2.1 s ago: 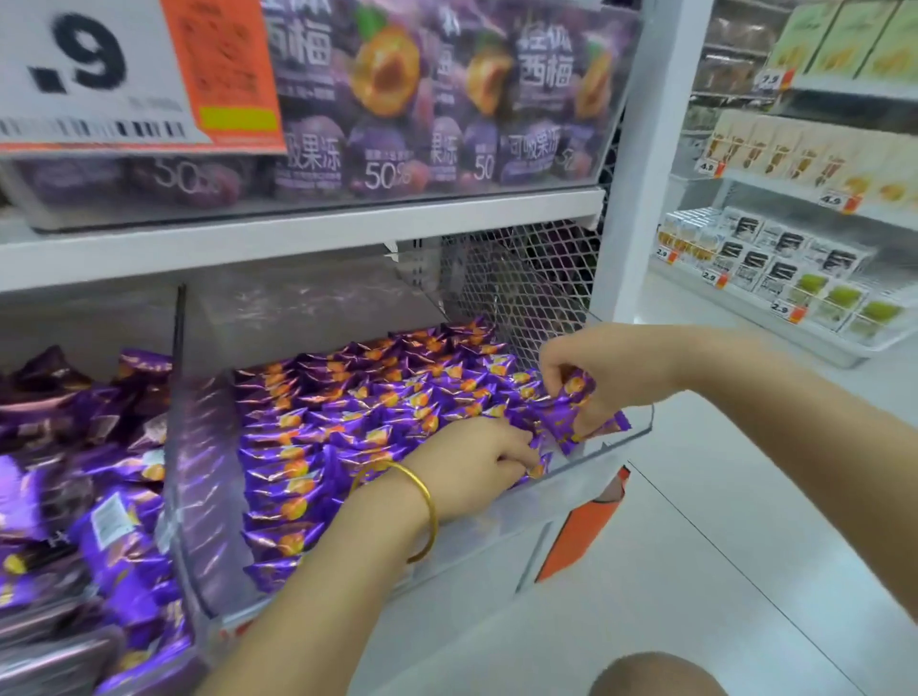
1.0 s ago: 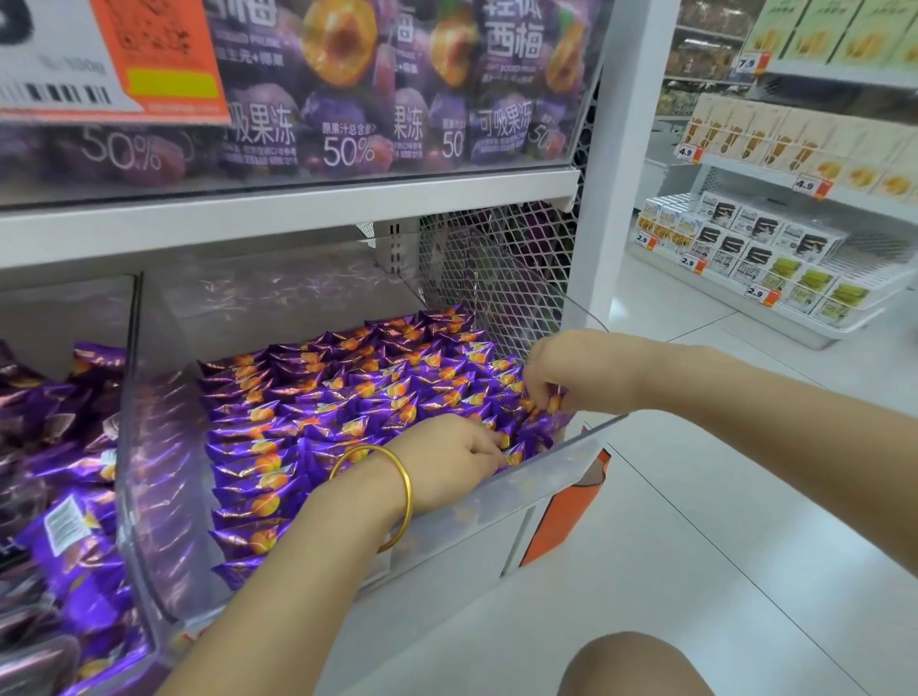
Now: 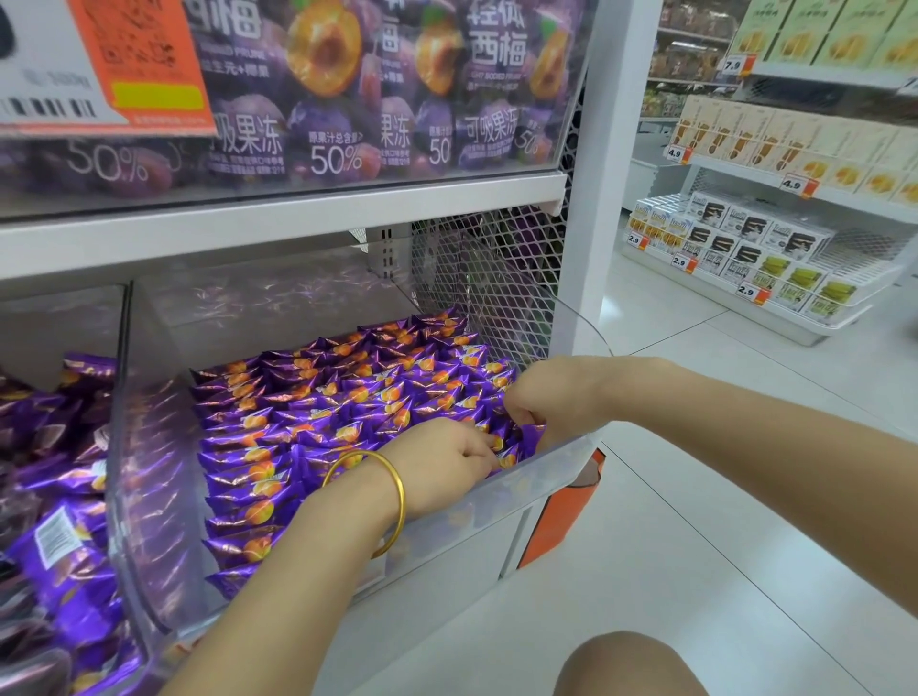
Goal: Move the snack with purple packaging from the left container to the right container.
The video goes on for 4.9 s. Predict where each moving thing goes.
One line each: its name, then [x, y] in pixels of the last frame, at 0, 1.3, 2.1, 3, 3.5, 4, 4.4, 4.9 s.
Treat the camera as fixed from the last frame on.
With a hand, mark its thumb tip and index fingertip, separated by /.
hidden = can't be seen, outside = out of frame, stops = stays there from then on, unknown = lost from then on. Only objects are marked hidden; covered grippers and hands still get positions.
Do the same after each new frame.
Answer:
bunch of purple snack packets: [491, 408] [309, 372] outside [22, 424] outside outside outside [173, 340]
left hand: [491, 453]/[502, 465] [254, 437]/[312, 413] outside [30, 432]/outside outside [60, 467]/outside [23, 484]/outside [119, 416]/[45, 312]
right hand: [532, 437]/[533, 421] [340, 364]/[274, 366] outside [118, 391]/[66, 359] [57, 411]/[21, 388] outside outside/[10, 377] [202, 368]/[200, 322]

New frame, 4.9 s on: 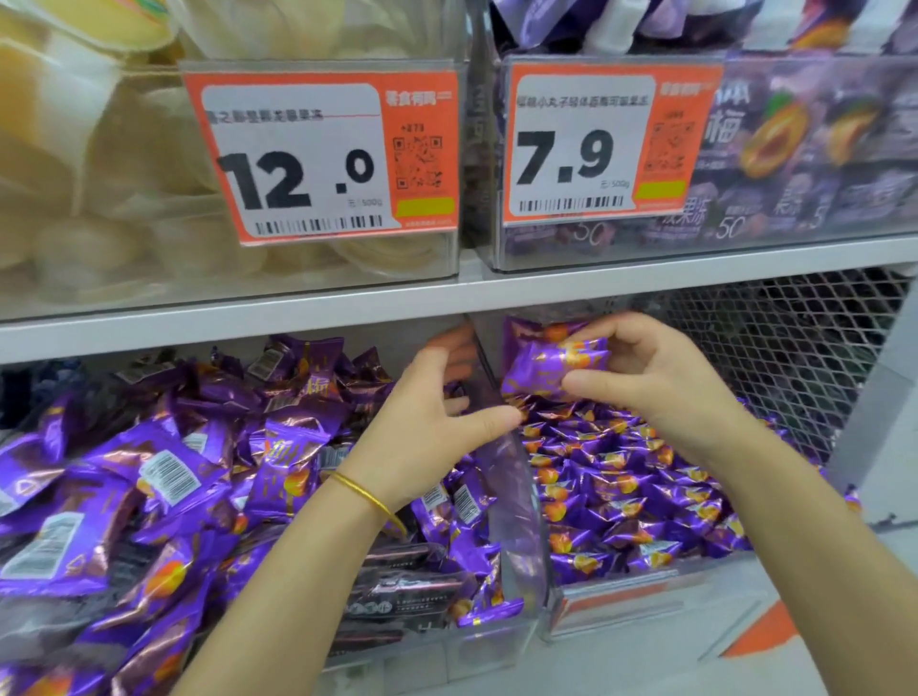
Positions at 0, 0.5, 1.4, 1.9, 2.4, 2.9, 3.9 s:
bunch of purple snack packets: [552, 357] [515, 358] [514, 375] stops
left hand: [521, 409]/[487, 328] [467, 396]/[469, 341] [430, 375]/[429, 338] [420, 371]/[419, 336] [418, 367]/[414, 334] [463, 415]/[439, 347] [469, 391]/[445, 360]
right hand: [567, 382]/[576, 346] [511, 372]/[513, 346] [505, 378]/[502, 358] [504, 391]/[499, 362] [507, 381]/[508, 374] [539, 369]/[522, 352] [518, 373]/[510, 363]

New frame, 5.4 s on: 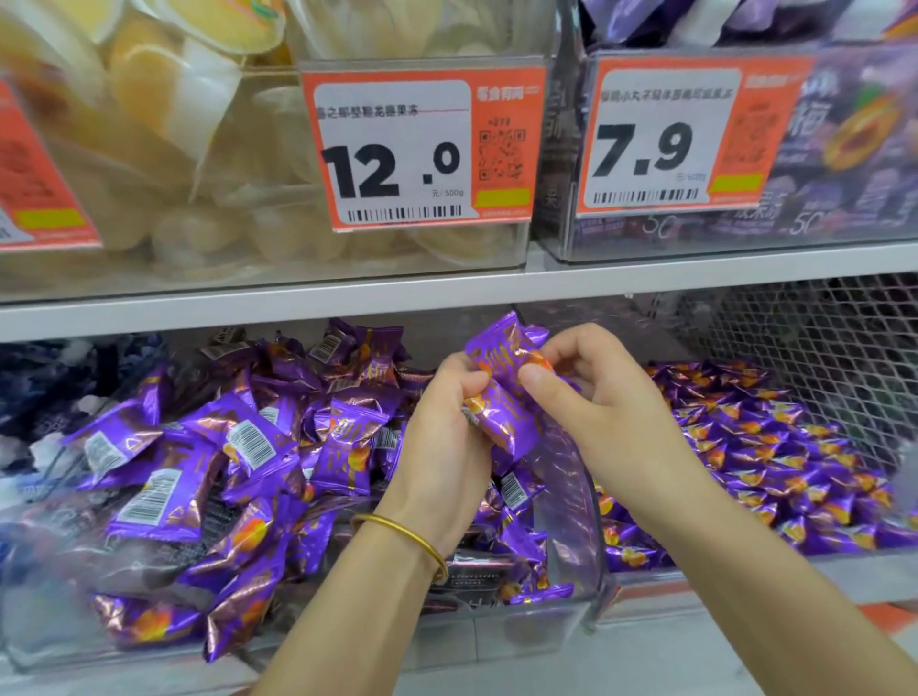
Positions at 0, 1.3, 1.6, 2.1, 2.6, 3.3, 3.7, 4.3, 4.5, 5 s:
bunch of purple snack packets: [505, 380] [516, 378] [537, 381] [634, 388] [582, 398] [584, 408] hidden hidden hidden hidden
bunch of purple snack packets: hidden hidden hidden hidden hidden hidden hidden [499, 419] [484, 410] [487, 391]
left hand: [491, 376]/[517, 349] [540, 400]/[524, 359] [555, 408]/[547, 353] [504, 375]/[494, 341] [486, 379]/[485, 352] [467, 370]/[473, 348] [538, 477]/[512, 405] [502, 436]/[510, 406] [497, 424]/[499, 374] [474, 366]/[499, 369]
right hand: [512, 362]/[528, 369] [541, 398]/[523, 360] [550, 432]/[543, 363] [629, 408]/[634, 374] [569, 420]/[565, 367] [574, 424]/[554, 384] [583, 407]/[560, 369] [588, 407]/[568, 375] [540, 398]/[526, 345] [510, 397]/[519, 374]

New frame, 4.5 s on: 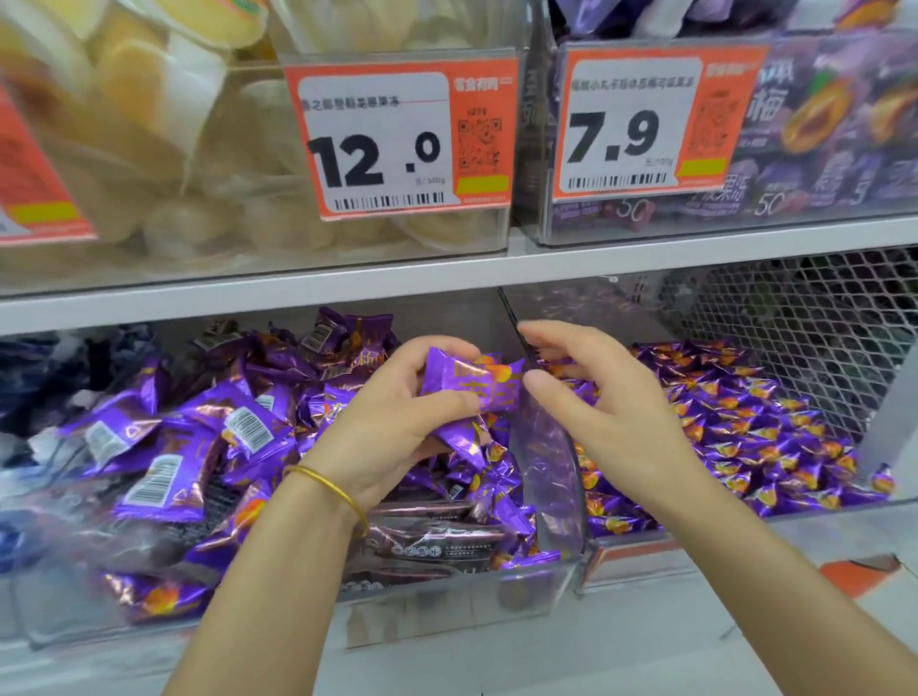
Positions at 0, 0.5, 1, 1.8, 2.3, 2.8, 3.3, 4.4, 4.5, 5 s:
bunch of purple snack packets: [470, 390] [472, 372] [508, 351] [481, 375] [484, 363] [578, 344] [578, 411] [586, 434] stops
left hand: [483, 403]/[484, 356] [459, 348]/[483, 351] [448, 379]/[448, 340] [437, 329]/[467, 329] [459, 327]/[481, 311] [526, 328]/[537, 292] [506, 333]/[531, 325] [492, 342]/[519, 345] [491, 342]/[519, 344] [499, 430]/[518, 413]
right hand: [523, 377]/[509, 327] [494, 376]/[502, 354] [515, 337]/[505, 323] [489, 344]/[486, 341] [499, 339]/[456, 355] [585, 345]/[556, 334] [573, 435]/[562, 393] [575, 449]/[582, 416] stops

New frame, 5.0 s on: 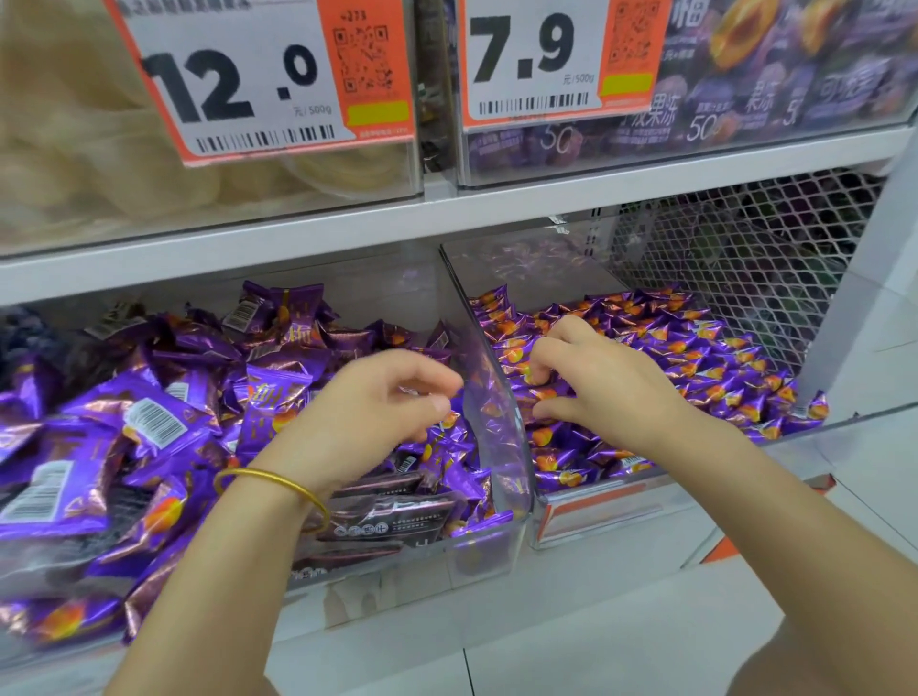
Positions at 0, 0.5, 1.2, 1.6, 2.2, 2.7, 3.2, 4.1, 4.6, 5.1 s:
bunch of purple snack packets: hidden hidden [472, 486] [478, 493] [449, 445] [408, 348] [445, 316] [555, 422] [555, 435] [557, 430]
purple snack packet: hidden hidden hidden hidden hidden [358, 363] [414, 362] [501, 330] [524, 327] [500, 327]
left hand: [443, 396]/[461, 377] [452, 460]/[472, 451] [481, 490]/[484, 441] [491, 500]/[492, 476] [463, 429]/[465, 419] [389, 320]/[387, 309] [423, 305]/[416, 300] [511, 336]/[505, 304] [518, 331]/[533, 293] [490, 333]/[492, 296]
right hand: [530, 407]/[535, 371] [521, 420]/[528, 384] [503, 370]/[497, 345] [498, 359]/[490, 337] [510, 333]/[494, 314] [445, 357]/[438, 323] [471, 336]/[472, 308] [543, 448]/[527, 400] [543, 451]/[530, 419] [563, 392]/[560, 369]

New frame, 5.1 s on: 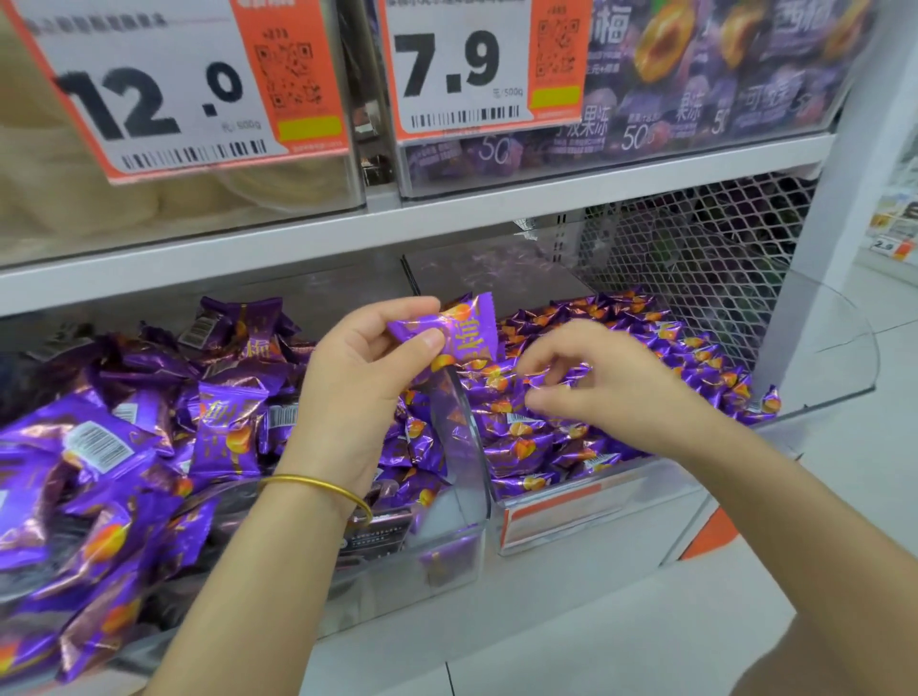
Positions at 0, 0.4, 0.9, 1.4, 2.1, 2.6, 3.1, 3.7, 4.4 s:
purple snack packet: [452, 334] [458, 330] [480, 309] [486, 321] [414, 337] [447, 292] [431, 297] [372, 385] [494, 354]
purple snack packet: hidden hidden hidden [422, 424] [361, 401] [378, 372] [350, 353] [303, 341] [485, 350]
left hand: [443, 341]/[443, 304] [414, 377]/[403, 345] [426, 517]/[430, 426] [411, 417]/[420, 397] [369, 370]/[391, 360] [372, 357]/[390, 365] [347, 338]/[319, 314] [318, 348]/[304, 306] [503, 373]/[478, 313]
right hand: [521, 396]/[516, 374] [461, 340]/[468, 329] [482, 312]/[491, 313] [489, 328]/[493, 323] [418, 354]/[428, 343] [452, 303]/[457, 299] [434, 314]/[447, 300] [386, 391]/[373, 368] [519, 390]/[506, 332]

